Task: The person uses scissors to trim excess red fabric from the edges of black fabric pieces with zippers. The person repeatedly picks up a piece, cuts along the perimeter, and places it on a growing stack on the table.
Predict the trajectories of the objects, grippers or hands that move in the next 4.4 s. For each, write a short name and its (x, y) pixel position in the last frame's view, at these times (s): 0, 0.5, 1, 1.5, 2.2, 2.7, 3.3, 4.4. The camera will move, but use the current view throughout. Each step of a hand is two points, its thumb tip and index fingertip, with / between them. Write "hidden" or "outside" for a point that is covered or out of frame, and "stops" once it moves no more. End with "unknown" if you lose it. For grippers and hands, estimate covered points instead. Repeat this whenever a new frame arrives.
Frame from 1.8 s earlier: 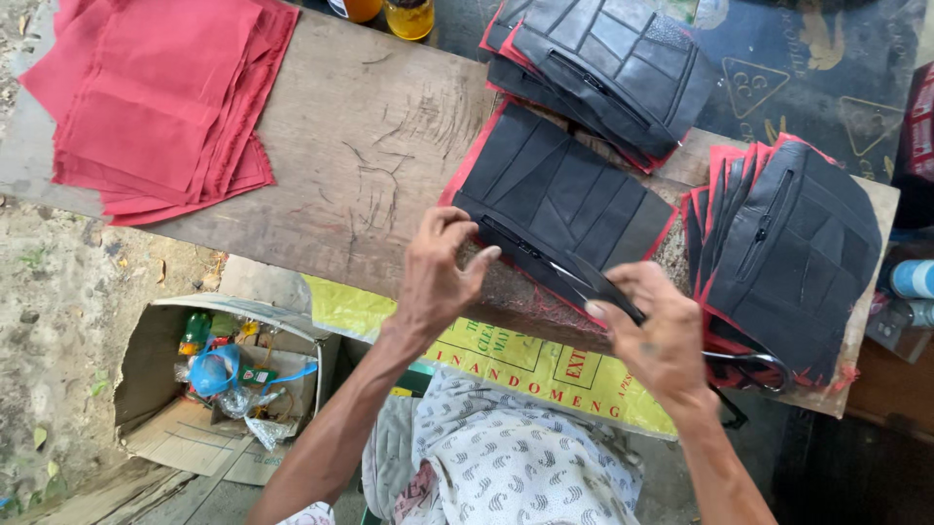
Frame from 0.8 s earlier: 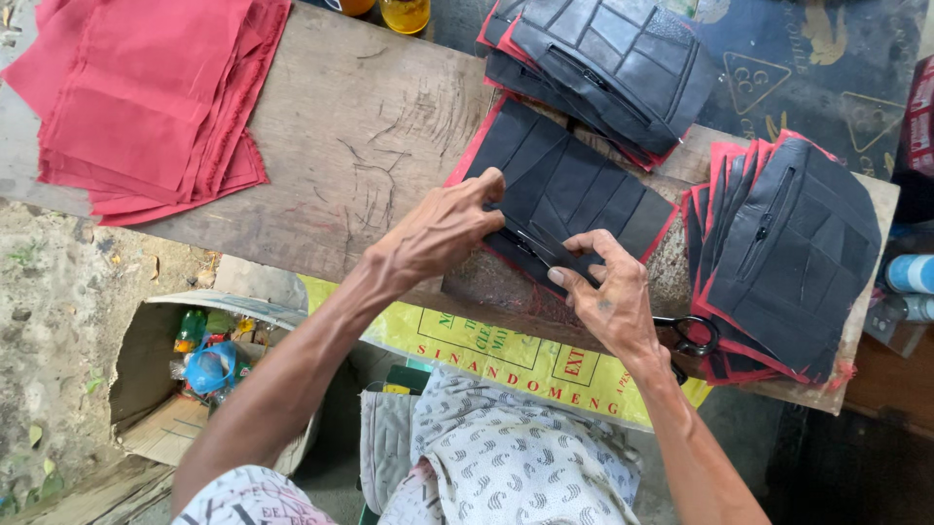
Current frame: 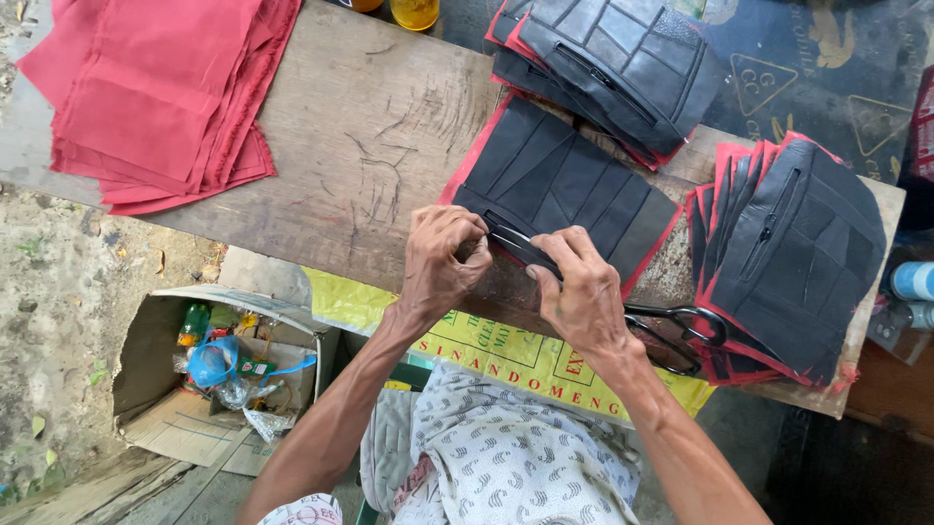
large black scissors: (606, 296) (599, 289) (613, 284) (600, 281) (618, 286) (635, 301) (635, 299) (824, 412)
black zippered panel with red lining: (562, 201) (562, 201) (562, 201) (562, 201) (562, 201) (562, 201) (565, 204) (791, 273)
left hand: (482, 245)/(476, 242) (480, 244)/(474, 245) (452, 227)/(456, 211) (468, 227)/(466, 222) (431, 212)/(397, 170) (410, 203)/(408, 184) (464, 185)/(437, 172) (726, 297)/(685, 226)
right hand: (536, 271)/(536, 242) (529, 263)/(529, 238) (547, 253)/(550, 231) (525, 257)/(524, 230) (545, 247)/(547, 224) (570, 255)/(574, 234) (571, 256)/(577, 232) (853, 347)/(848, 335)

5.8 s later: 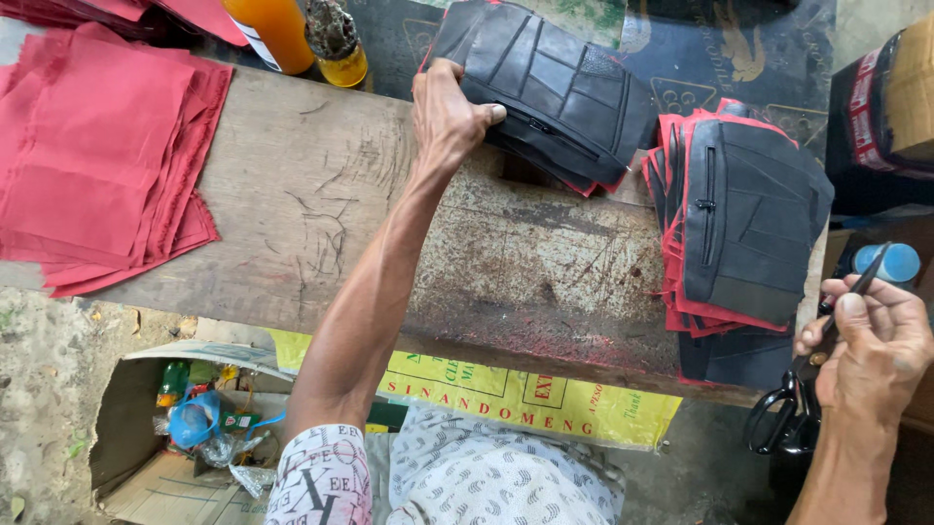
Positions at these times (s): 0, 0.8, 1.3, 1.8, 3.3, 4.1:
large black scissors: (810, 365) (789, 361) (795, 413) (723, 394) (557, 293) (558, 298)
black zippered panel with square centre patch: (543, 90) (560, 75) (521, 153) (516, 159) (489, 197) (489, 197)
left hand: (502, 103)/(452, 70) (505, 69)/(473, 64) (449, 153)/(415, 151) (451, 166)/(408, 165) (439, 247)/(435, 248) (441, 248)/(434, 252)
right hand: (848, 292)/(854, 292) (821, 289)/(823, 288) (790, 326)/(781, 307) (697, 344)/(690, 327) (491, 273)/(492, 243) (490, 271)/(489, 247)

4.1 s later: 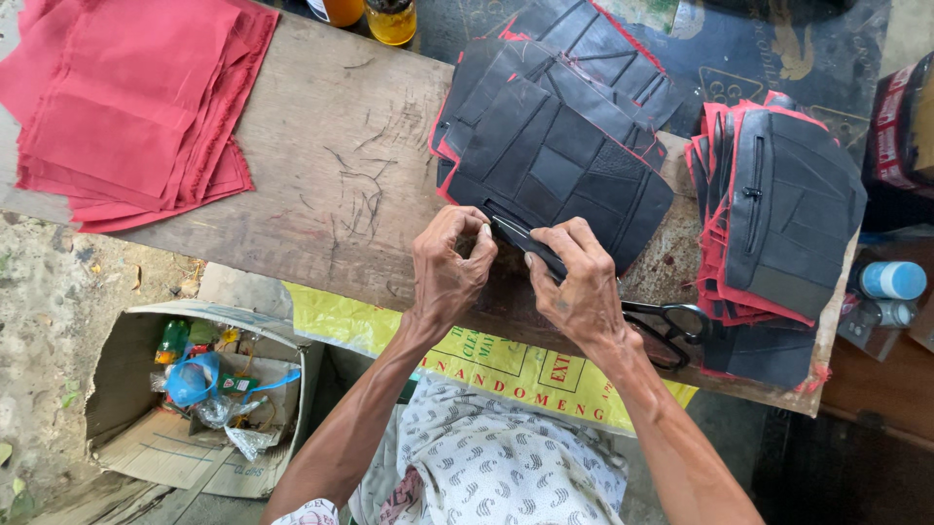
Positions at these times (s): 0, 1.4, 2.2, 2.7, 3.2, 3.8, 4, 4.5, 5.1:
large black scissors: (601, 292) (591, 281) (665, 316) (663, 337) (786, 349) (821, 419) (818, 388) (632, 277) (614, 259)
black zippered panel with square centre patch: (560, 175) (560, 175) (560, 175) (544, 190) (762, 186) (798, 219) stops
left hand: (486, 229)/(479, 233) (473, 216)/(466, 214) (340, 204)/(328, 223) (440, 219)/(436, 204) (417, 198)/(424, 199) (490, 200)/(475, 182) (496, 196)/(485, 181) (494, 190)/(486, 190) (494, 192)/(487, 189)
right hand: (534, 258)/(537, 233) (520, 255)/(528, 223) (644, 244)/(656, 231) (648, 262)/(640, 240) (845, 314)/(880, 279) (822, 334)/(839, 319) (756, 333)/(775, 317) (548, 243)/(564, 214) (534, 229)/(547, 201)

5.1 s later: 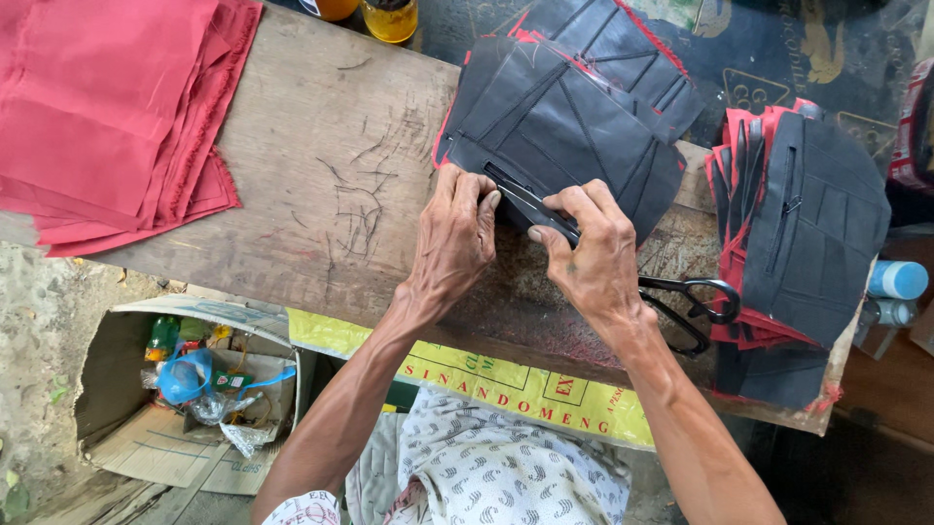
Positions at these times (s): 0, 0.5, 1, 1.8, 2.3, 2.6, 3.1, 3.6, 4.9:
large black scissors: (620, 267) (636, 259) (626, 258) (615, 253) (664, 311) (664, 311) (839, 336) (796, 405) (610, 251)
black zippered panel with diagonal seams: (572, 143) (572, 143) (572, 143) (572, 143) (572, 143) (573, 176) (896, 166) (813, 221) (813, 221)
left hand: (494, 193)/(486, 190) (456, 189)/(457, 182) (476, 187)/(467, 188) (465, 187)/(461, 193) (407, 186)/(415, 123) (464, 188)/(441, 133) (436, 151)/(448, 146) (489, 187)/(468, 167) (484, 199)/(470, 198)
right hand: (536, 233)/(551, 204) (566, 217)/(573, 198) (536, 228)/(546, 195) (533, 211)/(534, 192) (654, 236)/(668, 219) (660, 241)/(670, 223) (901, 300)/(909, 293) (795, 339)/(798, 321) (530, 223)/(534, 191)

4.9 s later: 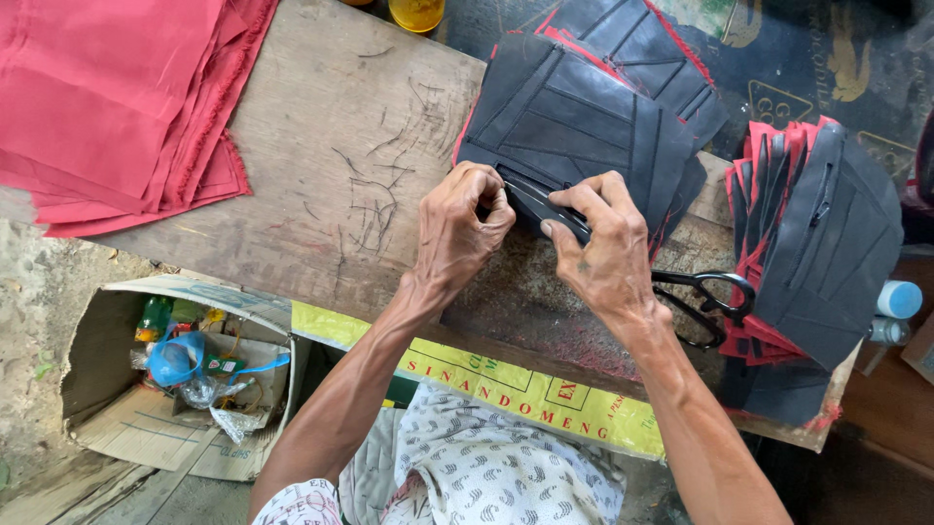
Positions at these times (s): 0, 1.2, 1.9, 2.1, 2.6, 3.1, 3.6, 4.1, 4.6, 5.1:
large black scissors: (630, 262) (636, 262) (622, 251) (686, 279) (682, 302) (685, 305) (858, 350) (796, 405) (666, 314) (620, 297)
black zippered panel with horizontal strips: (576, 139) (576, 139) (576, 139) (576, 139) (576, 139) (574, 144) (915, 172) (845, 221) stops
left hand: (502, 200)/(489, 199) (484, 181)/(476, 179) (481, 181)/(473, 179) (384, 178)/(390, 146) (466, 166)/(460, 125) (498, 170)/(462, 109) (560, 146)/(549, 83) (498, 208)/(491, 195) (497, 232)/(491, 225) (493, 238)/(490, 233)
right hand: (548, 228)/(556, 196) (539, 228)/(550, 191) (532, 209)/(533, 191) (604, 202)/(614, 184) (676, 221)/(685, 208) (697, 234)/(696, 218) (919, 334)/(922, 328) (802, 338)/(808, 316) (576, 267)/(590, 242) (544, 262)/(553, 234)

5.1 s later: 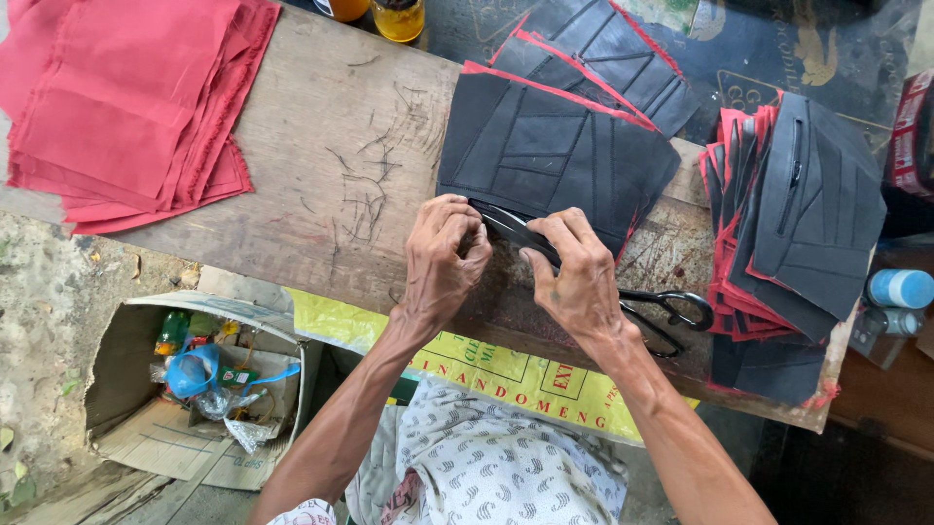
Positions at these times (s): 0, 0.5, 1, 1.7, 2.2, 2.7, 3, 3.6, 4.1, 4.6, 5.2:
large black scissors: (601, 284) (600, 281) (615, 279) (590, 272) (654, 296) (646, 311) (653, 318) (661, 322) (650, 320) (682, 320) (645, 304)
black zippered panel with red top edge: (555, 160) (555, 160) (555, 160) (555, 160) (555, 160) (555, 160) (565, 153) (880, 171) (817, 196) stops
black zippered patchwork panel: hidden hidden hidden hidden hidden hidden hidden (577, 136) (575, 147) (577, 162) (577, 162)
left hand: (479, 233)/(475, 228) (479, 235)/(473, 229) (462, 225)/(456, 201) (464, 229)/(458, 222) (371, 195)/(363, 177) (442, 191)/(418, 153) (497, 173)/(482, 144) (926, 38)/outside (464, 133)/(469, 96) (499, 223)/(489, 193) (509, 235)/(505, 225)
right hand: (528, 255)/(534, 226) (528, 251)/(527, 227) (541, 250)/(551, 224) (514, 248)/(516, 218) (602, 240)/(612, 221) (633, 251)/(648, 238) (630, 257)/(644, 241) (616, 273)/(624, 263) (640, 262)/(650, 248) (631, 281)/(648, 263) (573, 269)/(596, 228)

